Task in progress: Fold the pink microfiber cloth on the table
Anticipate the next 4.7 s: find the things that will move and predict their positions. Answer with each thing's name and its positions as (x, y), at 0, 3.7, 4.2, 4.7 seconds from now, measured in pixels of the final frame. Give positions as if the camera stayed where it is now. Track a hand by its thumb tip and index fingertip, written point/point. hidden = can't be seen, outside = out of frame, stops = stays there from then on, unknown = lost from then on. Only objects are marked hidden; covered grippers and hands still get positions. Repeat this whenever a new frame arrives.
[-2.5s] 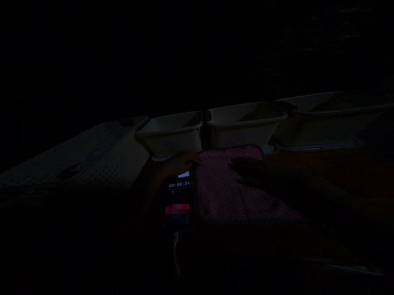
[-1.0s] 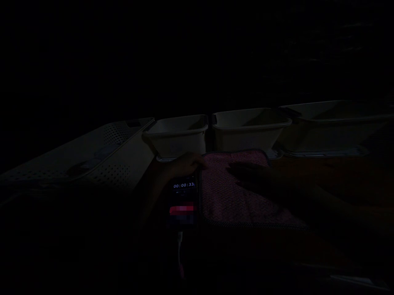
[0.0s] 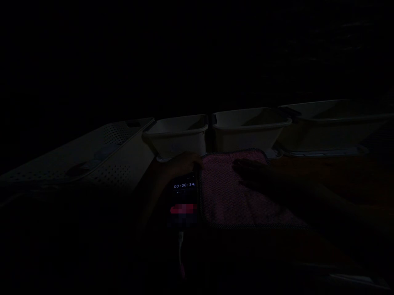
left hand: (194, 166)/(205, 168) (205, 172)/(208, 172) (216, 179)/(223, 178) (228, 210)/(238, 188)

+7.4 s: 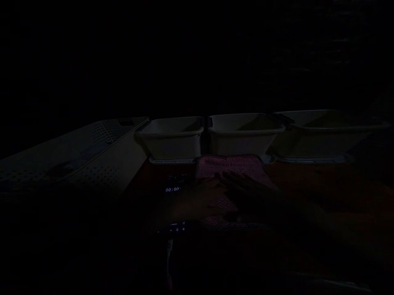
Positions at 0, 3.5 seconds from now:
left hand: (228, 213)/(236, 189) (192, 170)/(203, 172)

